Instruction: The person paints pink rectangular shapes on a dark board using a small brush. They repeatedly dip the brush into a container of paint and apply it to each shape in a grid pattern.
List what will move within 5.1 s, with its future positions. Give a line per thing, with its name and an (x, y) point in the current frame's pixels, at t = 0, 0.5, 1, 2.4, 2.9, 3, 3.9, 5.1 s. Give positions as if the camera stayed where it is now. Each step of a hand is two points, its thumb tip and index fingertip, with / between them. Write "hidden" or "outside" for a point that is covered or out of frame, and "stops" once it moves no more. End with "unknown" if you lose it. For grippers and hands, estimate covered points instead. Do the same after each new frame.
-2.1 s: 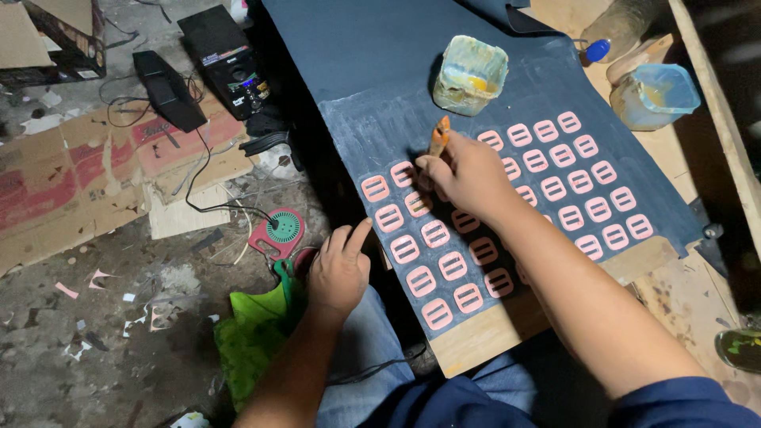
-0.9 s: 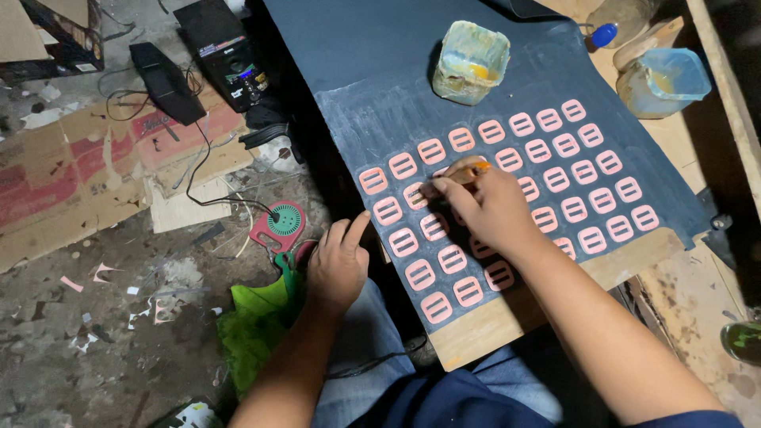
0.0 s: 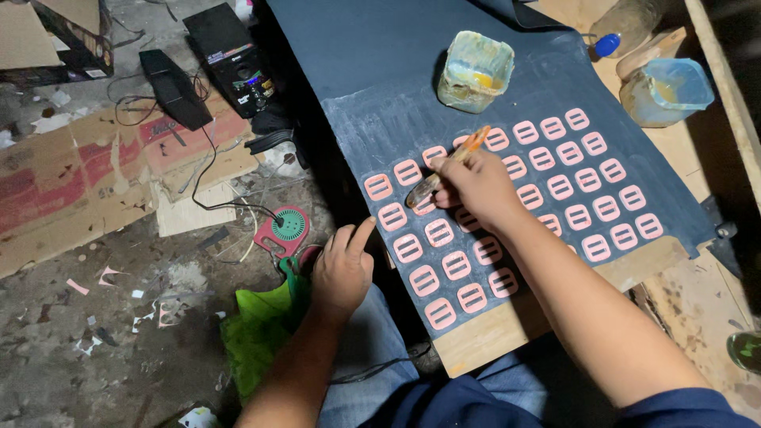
small orange-handled brush: (448, 166) (447, 141) (494, 127) (480, 123) (446, 155) (448, 178) (482, 146) (486, 187)
right hand: (434, 158)/(436, 171) (428, 139)/(436, 143) (489, 110)/(476, 121) (454, 134)/(473, 131) (430, 171)/(444, 165) (433, 191)/(448, 181) (464, 159)/(471, 158) (466, 197)/(465, 193)

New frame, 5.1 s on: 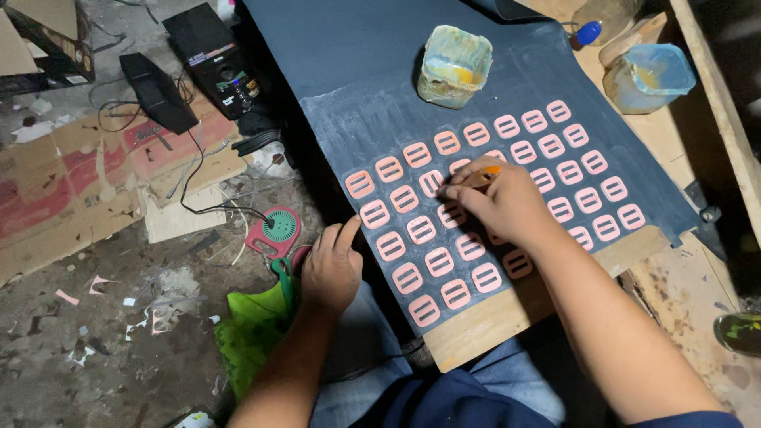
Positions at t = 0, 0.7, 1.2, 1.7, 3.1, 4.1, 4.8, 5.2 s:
small orange-handled brush: (470, 182) (462, 155) (442, 157) (429, 158) (487, 156) (406, 147) (438, 169) (418, 141)
right hand: (450, 193)/(450, 189) (443, 168)/(447, 175) (431, 180)/(444, 169) (416, 168)/(428, 156) (461, 166)/(457, 180) (396, 172)/(413, 161) (419, 184)/(437, 175) (398, 162)/(421, 167)

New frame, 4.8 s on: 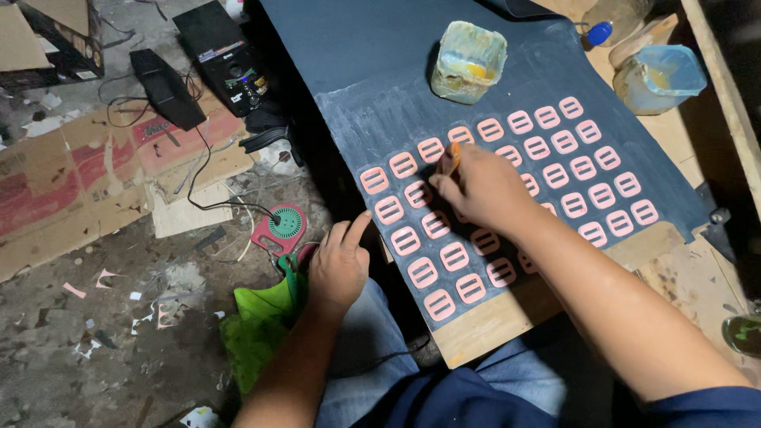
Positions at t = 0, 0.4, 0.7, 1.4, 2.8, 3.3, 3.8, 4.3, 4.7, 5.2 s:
small orange-handled brush: (451, 165) (430, 137) (455, 150) (447, 166) (464, 196) (508, 207) (576, 291) (611, 269) (551, 65) (502, 44)
left hand: (357, 245)/(367, 209) (356, 246)/(364, 212) (357, 245)/(364, 211) (357, 248)/(364, 214) (359, 244)/(362, 211) (350, 242)/(334, 213) (331, 239)/(327, 219) (365, 107)/(363, 91) (373, 93)/(363, 85) (373, 94)/(361, 85)
right hand: (431, 180)/(449, 170) (410, 157)/(432, 163) (437, 167)/(451, 170) (425, 168)/(440, 185) (444, 200)/(464, 203) (486, 204)/(492, 208) (582, 283)/(562, 291) (605, 266)/(599, 255) (543, 73)/(548, 56) (493, 41)/(494, 41)

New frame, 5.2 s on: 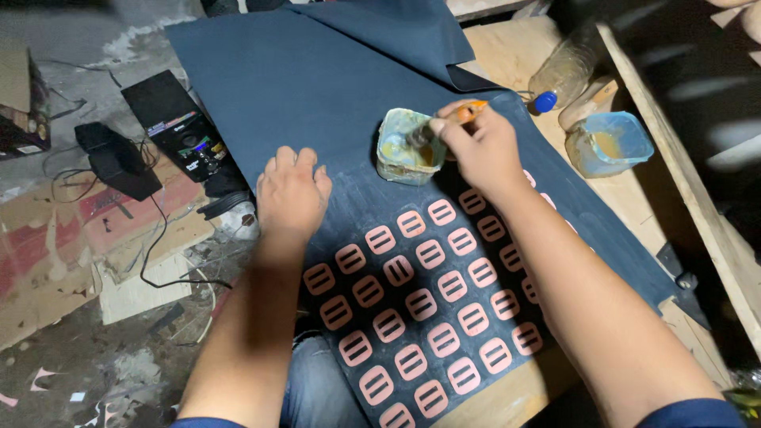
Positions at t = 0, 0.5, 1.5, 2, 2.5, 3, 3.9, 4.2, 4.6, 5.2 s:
small orange-handled brush: (447, 122) (596, 255) (653, 358) (642, 321) (514, 355) (485, 314) (515, 329) (494, 380) (491, 419) (508, 422)
left hand: (324, 171)/(311, 162) (319, 164)/(311, 164) (304, 174)/(295, 162) (302, 173)/(294, 160) (311, 174)/(301, 162) (322, 170)/(310, 162) stops
right hand: (437, 121)/(440, 119) (649, 241)/(604, 244) (682, 359)/(650, 348) (656, 318)/(637, 312) (488, 357)/(495, 351) (465, 332)/(488, 327) (491, 339)/(505, 333) (472, 382)/(478, 375) (475, 413)/(481, 406) (486, 410)/(496, 416)

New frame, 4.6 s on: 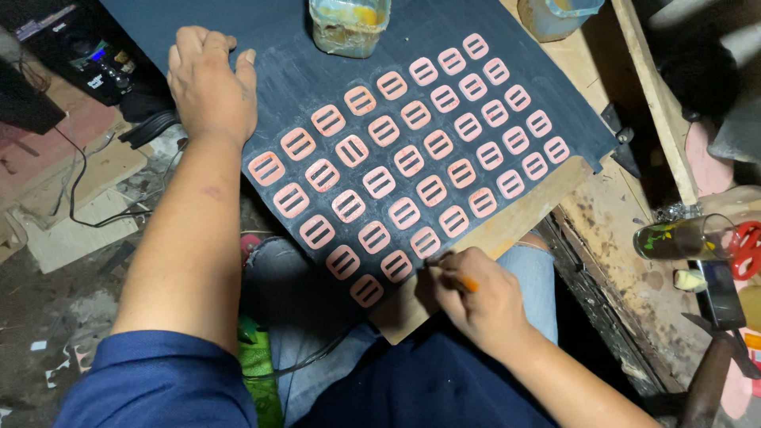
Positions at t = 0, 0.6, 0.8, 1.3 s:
small orange-handled brush: (452, 278) (468, 281) (479, 271) (477, 231)
right hand: (438, 276)/(442, 269) (448, 275)/(457, 279) (455, 267)/(465, 273) (452, 231)/(452, 235)

